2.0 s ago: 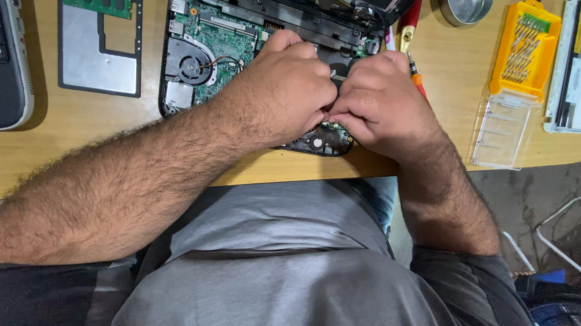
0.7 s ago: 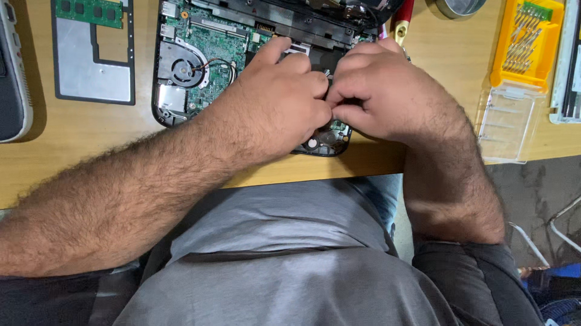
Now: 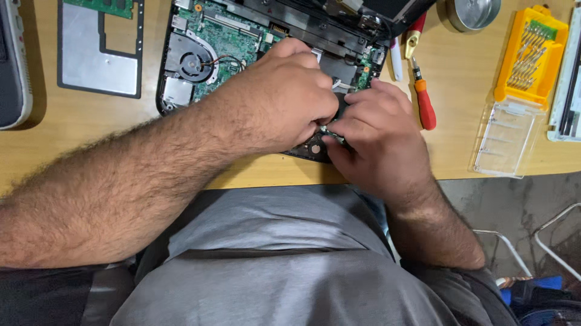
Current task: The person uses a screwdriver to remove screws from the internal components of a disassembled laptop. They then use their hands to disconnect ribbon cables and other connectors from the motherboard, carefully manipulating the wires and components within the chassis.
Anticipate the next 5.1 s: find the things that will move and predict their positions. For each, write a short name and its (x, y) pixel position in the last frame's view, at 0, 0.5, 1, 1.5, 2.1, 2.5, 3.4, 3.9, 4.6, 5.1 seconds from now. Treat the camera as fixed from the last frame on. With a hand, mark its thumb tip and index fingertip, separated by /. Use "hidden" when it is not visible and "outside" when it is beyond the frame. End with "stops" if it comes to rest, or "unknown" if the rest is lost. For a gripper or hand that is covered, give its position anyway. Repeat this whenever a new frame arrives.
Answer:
left hand: (313, 123)/(310, 120) (311, 121)/(311, 123) (331, 118)/(319, 126) (332, 114)/(317, 123) (320, 121)/(314, 120) (327, 115)/(316, 123) (323, 118)/(313, 122) (325, 114)/(315, 121) (331, 102)/(325, 113) (322, 96)/(320, 109)
right hand: (325, 133)/(331, 129) (325, 132)/(332, 134) (328, 140)/(334, 136) (324, 137)/(333, 132) (331, 132)/(334, 136) (330, 130)/(336, 134) (333, 130)/(337, 133) (334, 128)/(338, 132) stops

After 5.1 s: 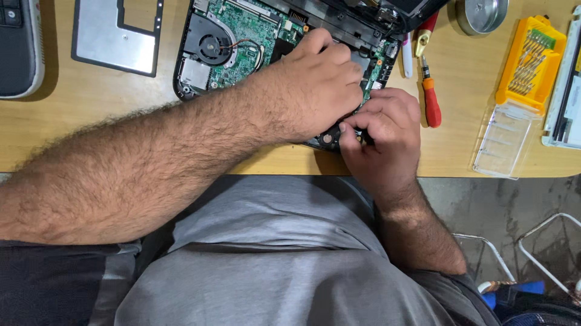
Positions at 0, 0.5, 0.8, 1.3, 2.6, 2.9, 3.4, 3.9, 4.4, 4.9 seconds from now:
left hand: (334, 88)/(332, 101) (337, 92)/(334, 101) (326, 96)/(330, 107) (343, 97)/(335, 104) (349, 104)/(336, 104) (346, 102)/(334, 104) (346, 107)/(340, 109) (347, 111)/(341, 102) stops

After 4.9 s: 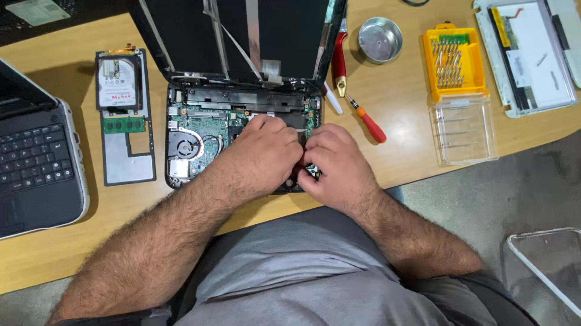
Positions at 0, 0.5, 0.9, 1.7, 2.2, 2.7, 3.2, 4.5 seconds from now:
left hand: (297, 158)/(292, 153) (292, 163)/(287, 160) (288, 165)/(284, 162) (284, 166)/(282, 162) (283, 167)/(282, 162) (283, 168)/(282, 161) (284, 166)/(281, 163) (286, 163)/(279, 166)
right hand: (299, 167)/(304, 163) (296, 166)/(302, 162) (293, 168)/(296, 164) (293, 165)/(293, 162) (294, 160)/(292, 164) (290, 162)/(290, 164) (286, 164)/(286, 167) (308, 154)/(304, 154)

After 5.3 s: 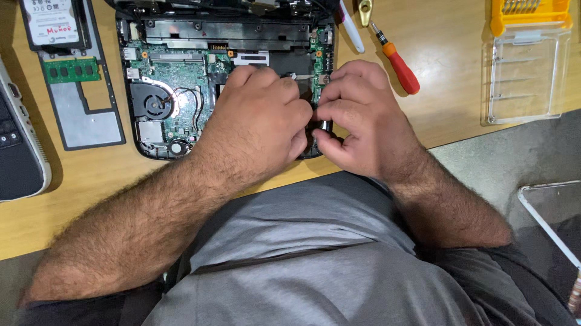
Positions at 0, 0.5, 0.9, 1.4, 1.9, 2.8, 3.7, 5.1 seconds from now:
black ribbon cable with white connector: hidden hidden hidden (293, 127) (293, 125) (291, 124) (280, 128) (268, 117)
left hand: (300, 126)/(293, 122) (305, 127)/(296, 126) (311, 135)/(299, 126) (280, 130)/(286, 121) (281, 130)/(279, 124) (280, 144)/(275, 128) (265, 149)/(266, 158) (253, 136)/(266, 121)
right hand: (311, 126)/(316, 116) (324, 122)/(323, 123) (324, 119)/(321, 120) (298, 125)/(301, 120) (299, 115)/(299, 111) (296, 124)/(290, 120) (295, 146)/(275, 143) (293, 145)/(285, 125)

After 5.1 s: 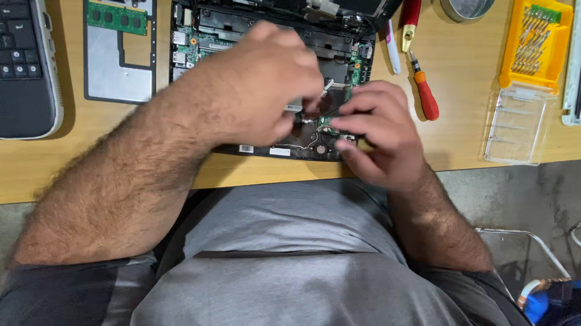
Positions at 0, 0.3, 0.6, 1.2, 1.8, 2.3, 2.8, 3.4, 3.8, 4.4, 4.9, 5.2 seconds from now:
black ribbon cable with white connector: (310, 112) (314, 111) (320, 114) (316, 116) (298, 114) (302, 116) (307, 116) (321, 118) (322, 117) (314, 118) stops
left hand: (290, 127)/(308, 116) (296, 129)/(305, 108) (306, 123)/(298, 118) (296, 131)/(297, 113) (278, 125)/(281, 112) (278, 111)/(275, 112) (286, 116)/(282, 109) (313, 124)/(307, 110) (314, 124)/(306, 114) (310, 121)/(303, 110) (305, 127)/(306, 113) (304, 125)/(301, 114)
right hand: (335, 142)/(332, 122) (354, 117)/(354, 109) (348, 117)/(348, 110) (340, 120)/(339, 115) (306, 120)/(309, 117) (310, 116)/(314, 116) (317, 118)/(320, 115) (343, 109)/(342, 100) (330, 114)/(332, 113) (317, 119)/(322, 121) stops

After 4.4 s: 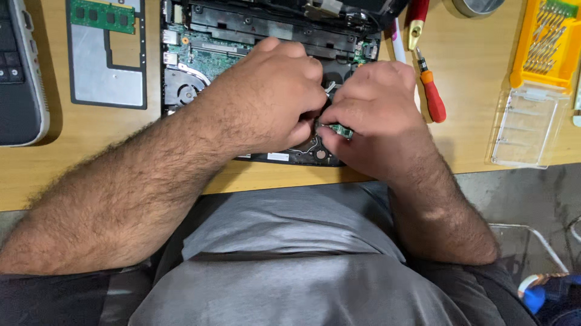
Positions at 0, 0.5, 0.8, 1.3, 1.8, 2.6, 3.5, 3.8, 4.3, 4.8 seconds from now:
black ribbon cable with white connector: (317, 121) (314, 120) (313, 119) (317, 121) (315, 123) (324, 119) (324, 117) (322, 115) (319, 111) (322, 109)
left hand: (312, 124)/(305, 113) (308, 130)/(308, 115) (306, 128)/(303, 116) (308, 131)/(302, 118) (311, 126)/(300, 121) (299, 120)/(298, 123) (307, 117)/(298, 127) (321, 122)/(314, 125) (319, 120)/(314, 115) (323, 115)/(316, 112)
right hand: (320, 122)/(325, 125) (320, 118)/(324, 123) (318, 119)/(322, 122) (351, 97)/(342, 100) (335, 114)/(324, 131) (340, 103)/(334, 111) (342, 138)/(344, 108) (344, 143)/(338, 108) (338, 142)/(338, 114) (336, 138)/(339, 111)

